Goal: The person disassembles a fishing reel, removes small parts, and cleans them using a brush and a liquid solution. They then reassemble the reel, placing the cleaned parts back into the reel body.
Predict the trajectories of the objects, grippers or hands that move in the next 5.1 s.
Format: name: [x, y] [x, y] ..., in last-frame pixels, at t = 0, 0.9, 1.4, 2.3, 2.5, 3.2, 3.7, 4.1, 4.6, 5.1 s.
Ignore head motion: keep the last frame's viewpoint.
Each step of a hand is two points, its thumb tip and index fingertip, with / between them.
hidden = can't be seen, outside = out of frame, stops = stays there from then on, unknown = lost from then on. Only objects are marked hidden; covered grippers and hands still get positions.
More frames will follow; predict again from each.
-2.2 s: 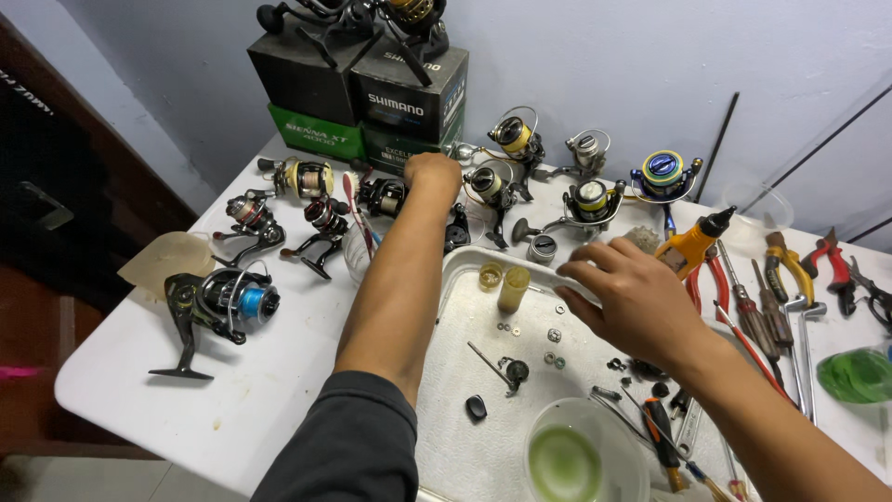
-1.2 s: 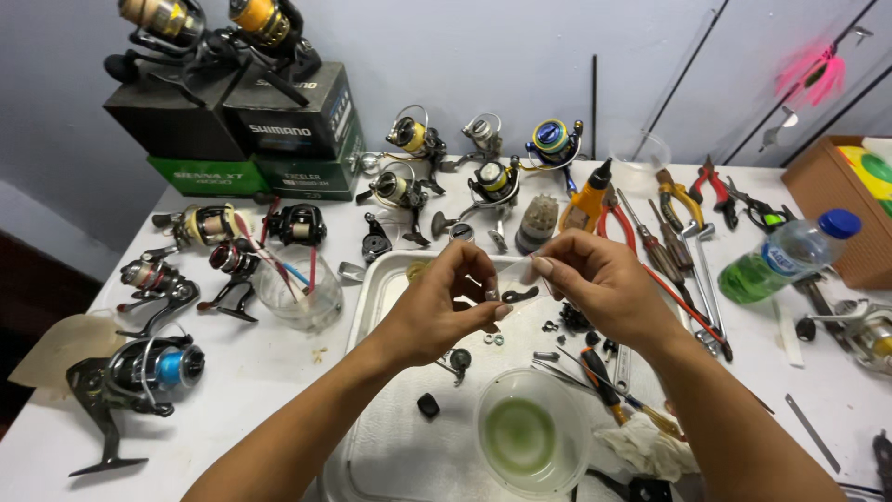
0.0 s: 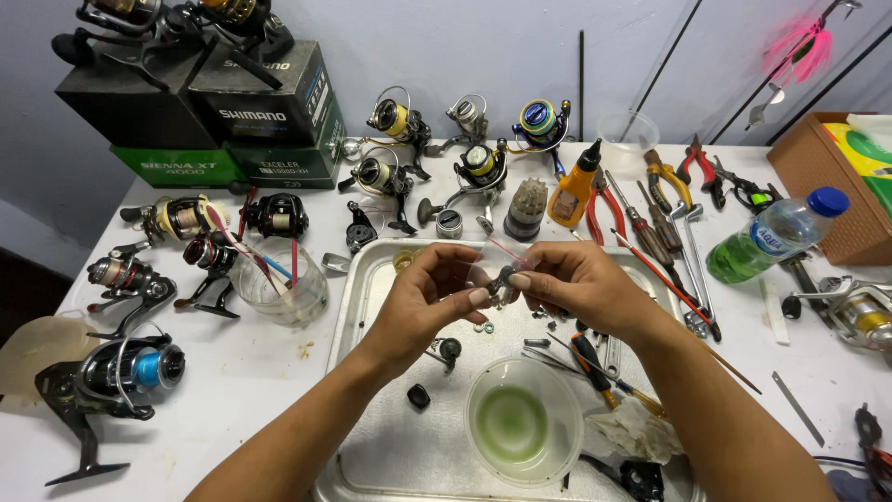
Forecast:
small clear zip bag with reel parts: [502, 271] [498, 275] [501, 273] [496, 275] [494, 277] [501, 282] [498, 280] [501, 279] [522, 266] [554, 260]
left hand: [483, 292]/[479, 256] [477, 294]/[471, 257] [485, 305]/[475, 257] [481, 303]/[474, 258] [479, 300]/[473, 259] [505, 276]/[498, 280] [500, 278]/[497, 275] [501, 295]/[505, 252] [481, 268]/[475, 242] [482, 263]/[477, 248]
right hand: [517, 278]/[512, 284] [514, 271]/[512, 279] [519, 268]/[515, 277] [513, 270]/[506, 269] [521, 263]/[509, 265] [498, 301]/[510, 298] [507, 293]/[503, 291] [513, 286]/[509, 282] [530, 261]/[528, 252] [579, 231]/[582, 213]

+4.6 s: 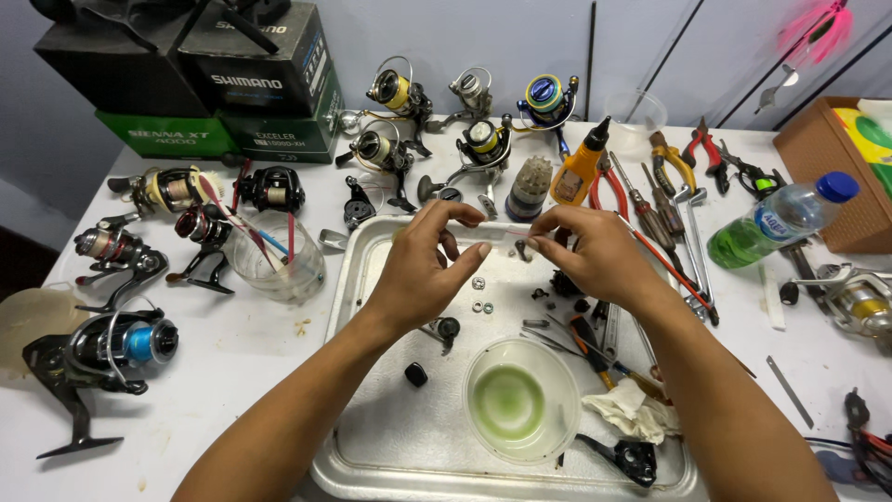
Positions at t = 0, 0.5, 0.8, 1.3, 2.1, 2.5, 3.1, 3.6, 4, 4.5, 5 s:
small clear zip bag with reel parts: [525, 245] [557, 242] stops
black reel handle arm: hidden [603, 290] [603, 290] [603, 290] [600, 290] [635, 271] [498, 244] [475, 331] [485, 355] [483, 335] [483, 343]
left hand: [484, 246]/[479, 219] [486, 241]/[481, 225] [464, 270]/[455, 279] [412, 301]/[406, 309] [396, 280]/[403, 272] [399, 277]/[405, 265] [519, 263]/[514, 245] [482, 308]/[488, 298] [490, 332]/[504, 333] [485, 326]/[515, 320] [475, 328]/[511, 341]
right hand: [534, 240]/[531, 231] [584, 211]/[587, 192] [614, 222]/[614, 205] [625, 269]/[634, 270] [599, 287]/[613, 291] [636, 273]/[638, 275] [531, 268]/[530, 264] [551, 282]/[554, 276] [536, 313]/[538, 300] [535, 308]/[540, 300] [524, 325]/[523, 308]

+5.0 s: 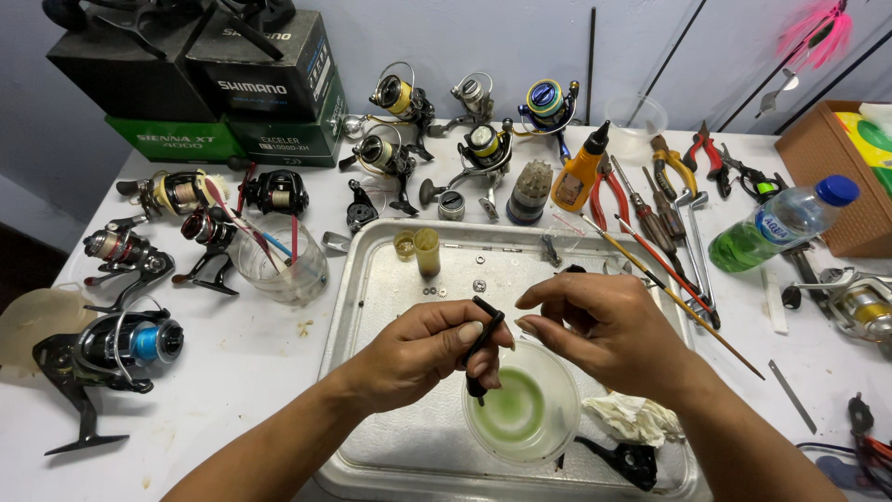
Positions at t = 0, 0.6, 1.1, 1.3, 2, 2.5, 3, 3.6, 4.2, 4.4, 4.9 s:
black reel handle arm: [482, 343] [441, 308] [384, 281] [387, 280] [466, 299] [493, 320] [493, 322] [487, 320] [473, 326] stops
red-handled paintbrush: [665, 265] [665, 265] [665, 265] [668, 262] [722, 279] [671, 247] [673, 235] [685, 232] [712, 275] [713, 283] [700, 263]
left hand: [474, 329]/[510, 341] [440, 296]/[457, 292] [391, 272]/[398, 263] [392, 273]/[395, 265] [482, 301]/[477, 291] [508, 324]/[508, 317] [506, 329]/[506, 319] [500, 322]/[510, 318] [488, 307]/[508, 314] [488, 307]/[510, 313] [490, 313]/[511, 321]
right hand: [523, 326]/[522, 310] [599, 293]/[602, 269] [648, 221]/[655, 218] [665, 245]/[665, 242] [711, 238]/[674, 219] [611, 273]/[578, 269] [626, 263]/[594, 271] [644, 261]/[616, 273] [641, 283]/[607, 277] [637, 288]/[606, 283] [620, 290]/[600, 272]

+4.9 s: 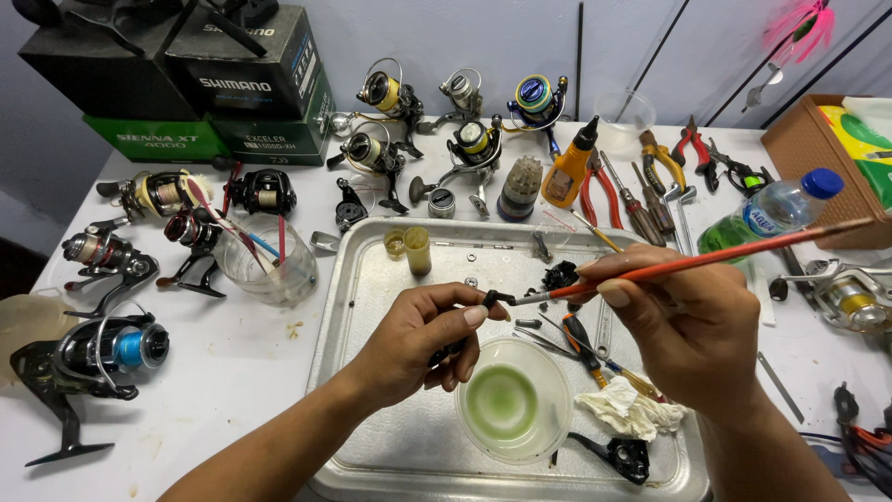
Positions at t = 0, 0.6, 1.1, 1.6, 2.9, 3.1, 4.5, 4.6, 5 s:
black reel handle arm: [466, 329] [465, 338] [449, 314] [451, 315] [466, 301] [465, 301] [444, 288] [440, 286] [399, 292]
red-handled paintbrush: [689, 261] [665, 220] [621, 326] [627, 326] [611, 353] [605, 349] [744, 205] [701, 212] [677, 229]
left hand: [481, 312]/[502, 320] [484, 318]/[507, 328] [462, 283]/[493, 296] [464, 285]/[498, 300] [483, 300]/[468, 292] [484, 300]/[469, 291] [458, 280]/[439, 273] [455, 277]/[434, 270] [412, 284]/[402, 277]
right hand: [610, 287]/[590, 269] [608, 232]/[595, 234] [549, 306]/[549, 292] [557, 305]/[550, 294] [543, 315]/[540, 305] [540, 321]/[535, 307] [741, 214]/[710, 164] [740, 230]/[674, 175] [677, 233]/[674, 222]

